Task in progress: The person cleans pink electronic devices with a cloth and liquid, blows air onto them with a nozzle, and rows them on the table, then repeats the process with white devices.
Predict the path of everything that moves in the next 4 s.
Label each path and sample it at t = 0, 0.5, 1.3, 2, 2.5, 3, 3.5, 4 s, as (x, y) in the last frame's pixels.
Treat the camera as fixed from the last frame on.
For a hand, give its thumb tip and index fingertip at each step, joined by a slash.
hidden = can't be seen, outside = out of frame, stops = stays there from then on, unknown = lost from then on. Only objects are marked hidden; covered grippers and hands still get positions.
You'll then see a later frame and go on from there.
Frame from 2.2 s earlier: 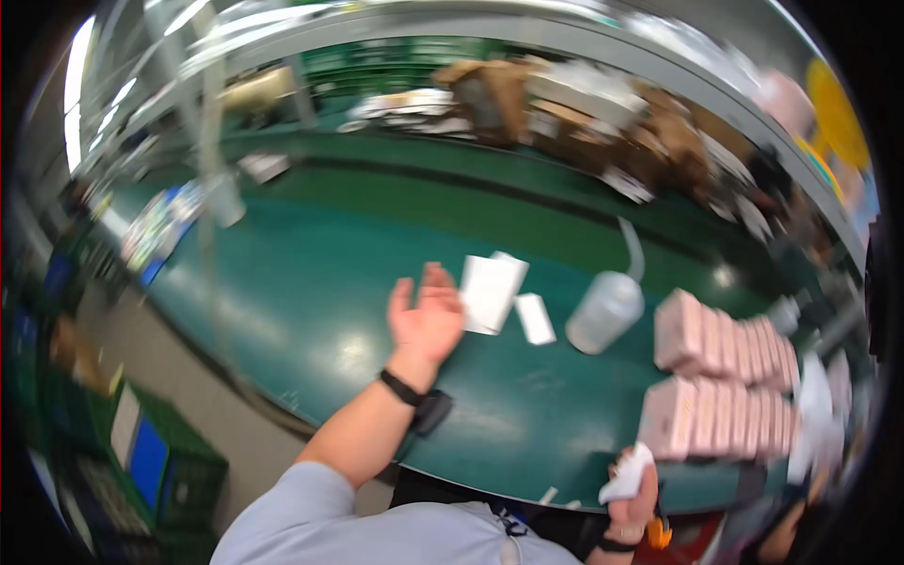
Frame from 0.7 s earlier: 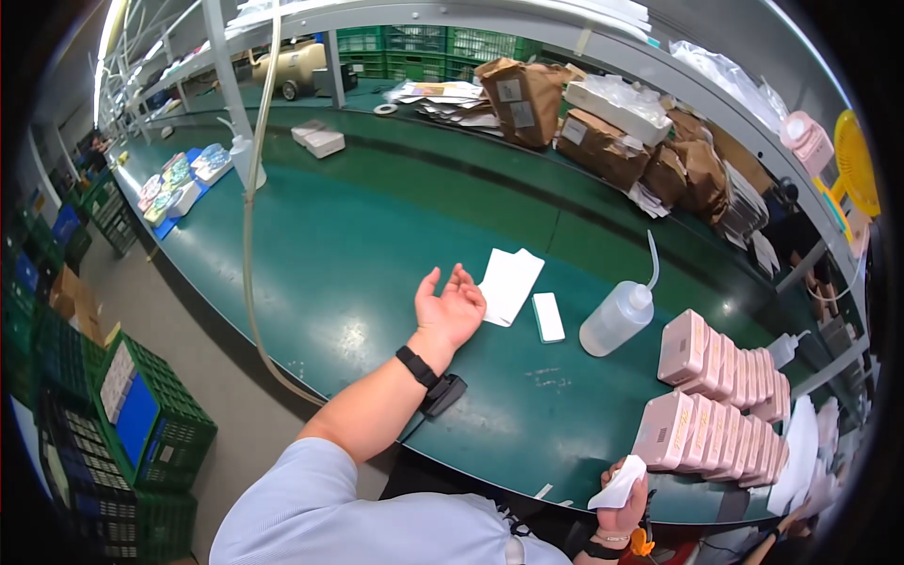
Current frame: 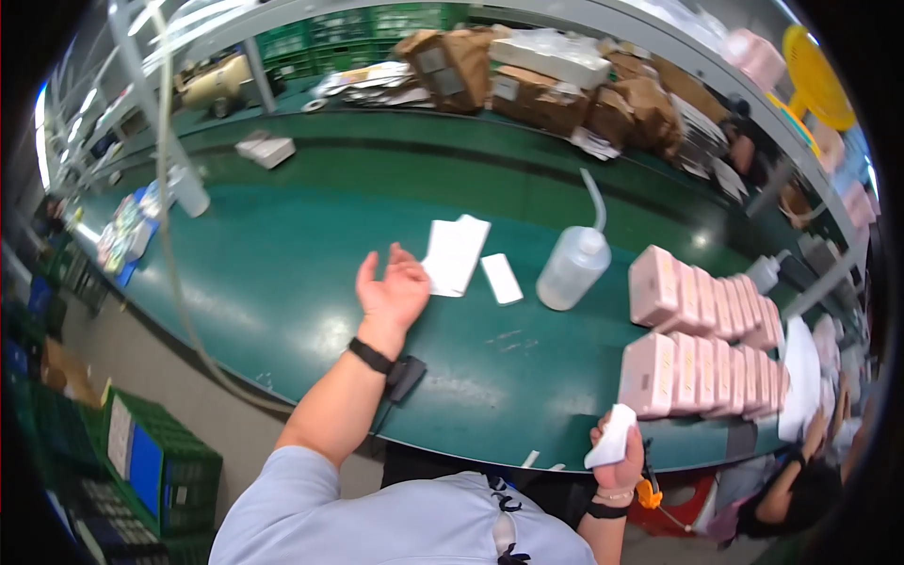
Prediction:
white cleaning cloth: (612, 436) (608, 435) (601, 432) (596, 429) (604, 441) (608, 417) (606, 426) (602, 433)
white electronic device: (274, 151) (274, 151) (274, 151) (274, 151) (274, 151) (274, 151) (274, 151) (378, 152)
left hand: (372, 253)/(391, 248) (356, 250)/(379, 241) (264, 257)/(272, 232) (326, 249)/(348, 233) (343, 259)/(367, 243) (348, 245)/(364, 241) (362, 196)/(369, 206) (369, 160)/(361, 166)

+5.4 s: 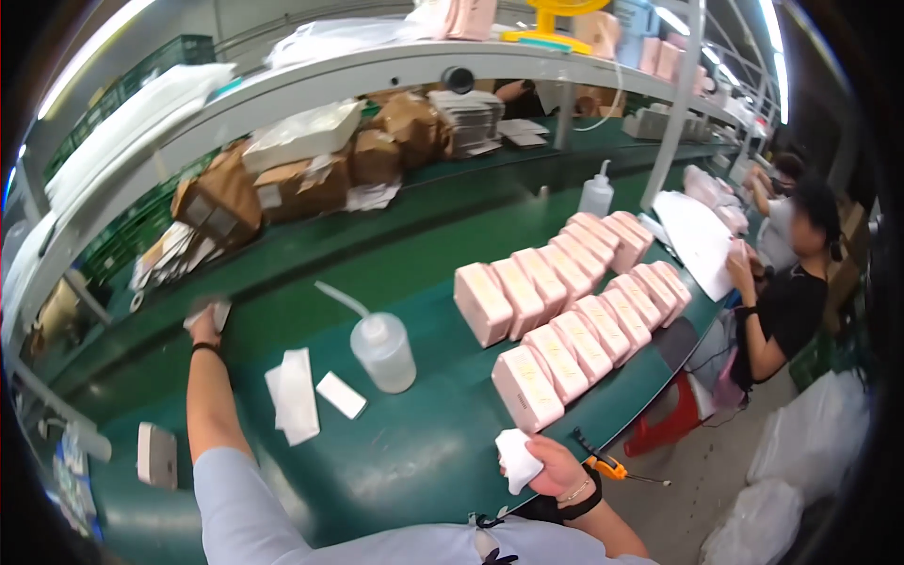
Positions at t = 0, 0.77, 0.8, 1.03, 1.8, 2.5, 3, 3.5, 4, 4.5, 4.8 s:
white cleaning cloth: (517, 459) (516, 447) (513, 448) (502, 456) (389, 478) (322, 441) (335, 482) (428, 482) stops
orange air blow gun: (607, 468) (607, 468) (607, 468) (607, 468) (607, 468) (607, 468) (607, 468) (607, 468) (595, 457) (634, 495) outside
white electronic device: (209, 314) (241, 405) (245, 417) (299, 470) (332, 482) (347, 485) (349, 475) (331, 487) outside outside outside
left hand: (211, 302)/(204, 300) (250, 402)/(251, 365) (261, 415)/(260, 373) (318, 460)/(313, 400) (315, 457)/(345, 419) (298, 460)/(346, 424) (292, 452)/(331, 421) (295, 452)/(302, 409) (311, 511)/(316, 470) outside outside
right hand: (529, 443)/(506, 436) (522, 443)/(505, 428) (519, 445)/(504, 428) (505, 458)/(496, 440) (412, 548)/(390, 482) (342, 522)/(316, 455) (369, 522)/(344, 494) (539, 522)/(541, 503) (573, 452)/(572, 438) (623, 473)/(605, 454) outside

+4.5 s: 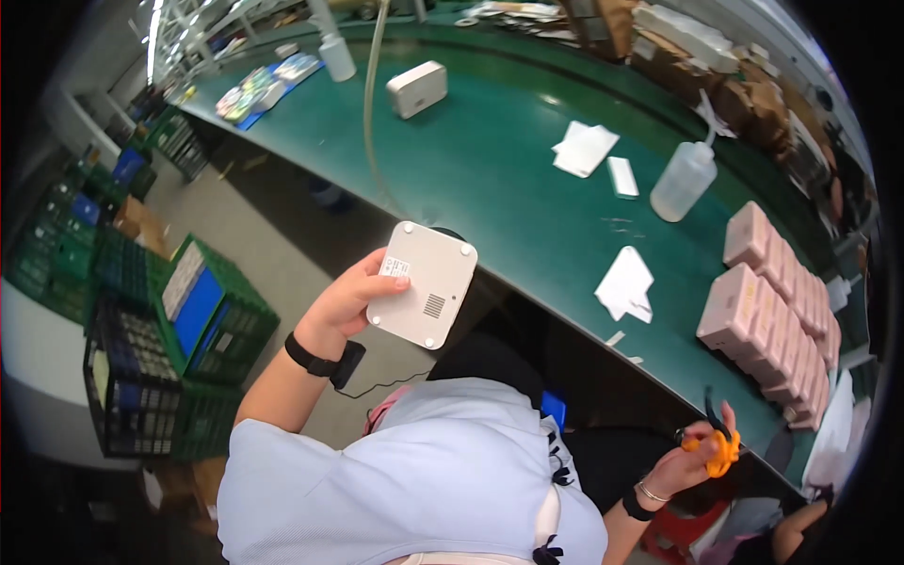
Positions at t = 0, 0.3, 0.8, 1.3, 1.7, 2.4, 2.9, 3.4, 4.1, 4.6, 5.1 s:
orange air blow gun: (720, 451) (543, 390) (532, 379) (512, 357) (496, 371) (550, 392) (700, 449) (679, 422) stops
white electronic device: (422, 284) (382, 307) (370, 320) (345, 333) (329, 326) (347, 316) (499, 294) (661, 277) (694, 251) (714, 276) (755, 315)
row of pink devices: (768, 339) (768, 339) (768, 339) (768, 339) (768, 339) (768, 339) (768, 339) (768, 339) (744, 346) (758, 357) (781, 387)
left hand: (408, 282)/(425, 255) (367, 324)/(375, 290) (357, 336)/(362, 342) (342, 340)/(346, 322) (314, 330)/(322, 319) (341, 317)/(314, 287) (484, 292)/(495, 253) (645, 259)/(668, 286) (682, 239)/(703, 260) (704, 257)/(720, 279) (749, 293)/(757, 311)
right hand: (716, 438)/(714, 418) (540, 410)/(568, 398) (527, 398)/(559, 390) (506, 376)/(540, 370) (494, 388)/(526, 377) (538, 412)/(559, 401) (692, 427)/(703, 421) (623, 442)/(634, 437) (810, 392)/(808, 391) (804, 395)/(804, 389) (816, 414)/(814, 412)

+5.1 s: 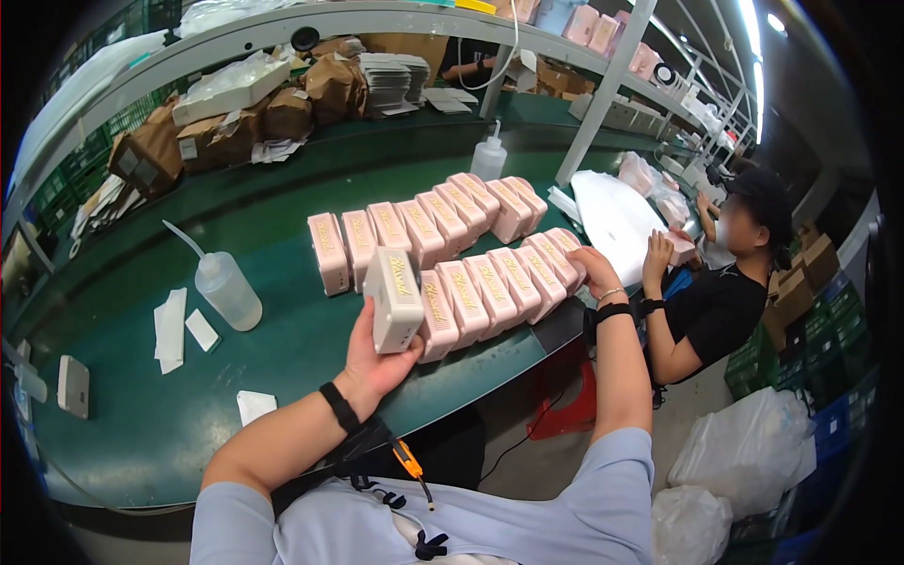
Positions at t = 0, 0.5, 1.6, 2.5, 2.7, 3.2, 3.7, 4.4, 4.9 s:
white electronic device: (394, 299) (470, 284) hidden (355, 269) (366, 277) (353, 263) (377, 274) (389, 282) (405, 269)
row of pink devices: (500, 291) (546, 280) (523, 279) stops
row of pink devices: (427, 226) (427, 226) (436, 235) (447, 234) (451, 235) (452, 240) (459, 240) (478, 233) (475, 226)
left hand: (366, 296)/(394, 293) (446, 278)/(466, 278) unknown
right hand: (569, 252)/(568, 248) (596, 240)/(598, 240) (517, 204)/(533, 203) (484, 187)/(500, 178) (492, 191)/(511, 185) (501, 199)/(519, 198) (514, 202)/(532, 199) (542, 224)/(562, 224) (542, 220)/(558, 211)

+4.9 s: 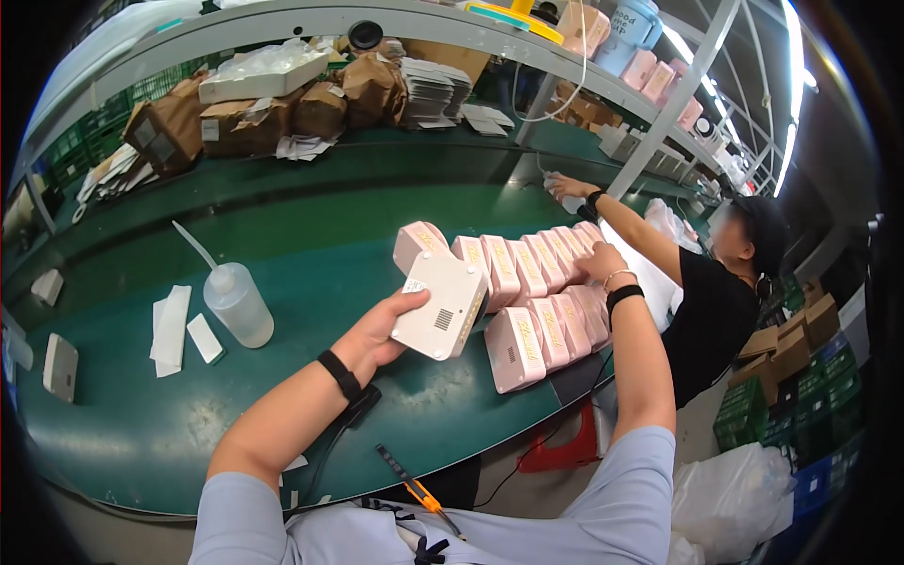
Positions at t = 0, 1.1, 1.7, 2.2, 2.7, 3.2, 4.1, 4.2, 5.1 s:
orange air blow gun: (422, 494) (422, 494) (422, 494) (422, 494) (434, 495) (532, 545) outside outside (227, 558)
white electronic device: (441, 304) (333, 289) (355, 277) stops
white electronic device: (49, 287) (49, 287) (49, 287) (49, 287) (49, 287) (78, 266) (113, 551) (121, 557) (97, 534)
left hand: (427, 291)/(442, 285) (310, 286)/(334, 284) (184, 322)/(190, 320) (73, 315)/(55, 314) (85, 277)/(87, 284) (104, 250)/(105, 255) (143, 513)/(147, 490) (149, 528)/(150, 504) (135, 540)/(119, 515)
right hand: (577, 265)/(592, 257) (353, 267)/(380, 247) (354, 277)/(384, 232) (508, 526)/(506, 500) (431, 482)/(433, 467) (524, 517)/(525, 492) (325, 539)/(314, 519) (321, 552)/(315, 536) (319, 550)/(318, 535)

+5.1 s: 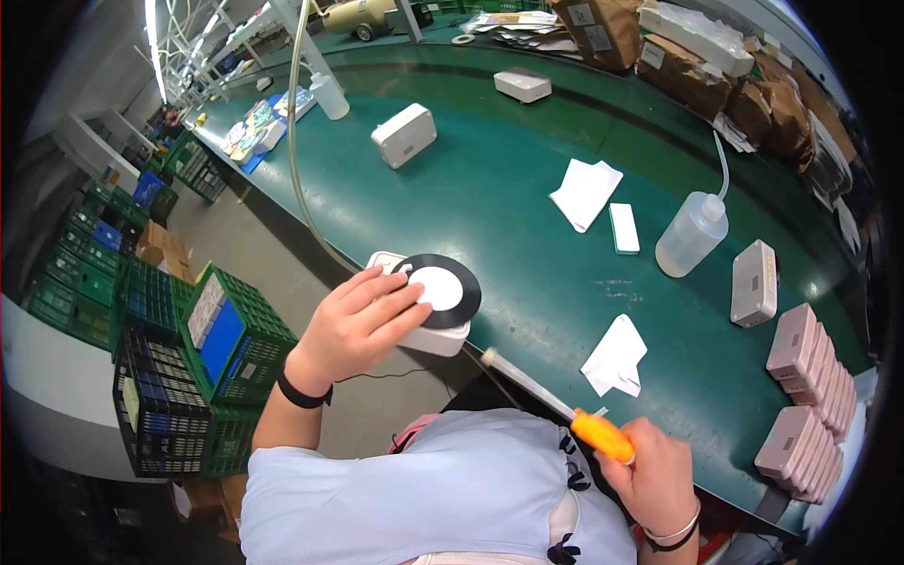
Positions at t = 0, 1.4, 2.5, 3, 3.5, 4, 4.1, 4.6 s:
orange air blow gun: (603, 436) (596, 479) (686, 545) (681, 509) (684, 497) (704, 490) (708, 483) (605, 503)
white electronic device: (421, 302) (421, 336) (725, 263) (730, 281) stops
white electronic device: (523, 86) (523, 86) (523, 86) (523, 86) (647, 134) (656, 120) (645, 125) (501, 286)
left hand: (393, 321)/(416, 293) (392, 327)/(446, 324) (707, 258)/(720, 274) (695, 272)/(694, 286) (617, 144)/(629, 96) (634, 146)/(635, 81) (620, 150)/(619, 73) (486, 318)/(439, 237)
right hand: (596, 468)/(616, 457) (594, 484)/(608, 469) (653, 534)/(665, 520) (641, 507)/(658, 494) (635, 517)/(659, 496) (658, 507)/(681, 483) (663, 493)/(688, 464) (600, 484)/(623, 463)

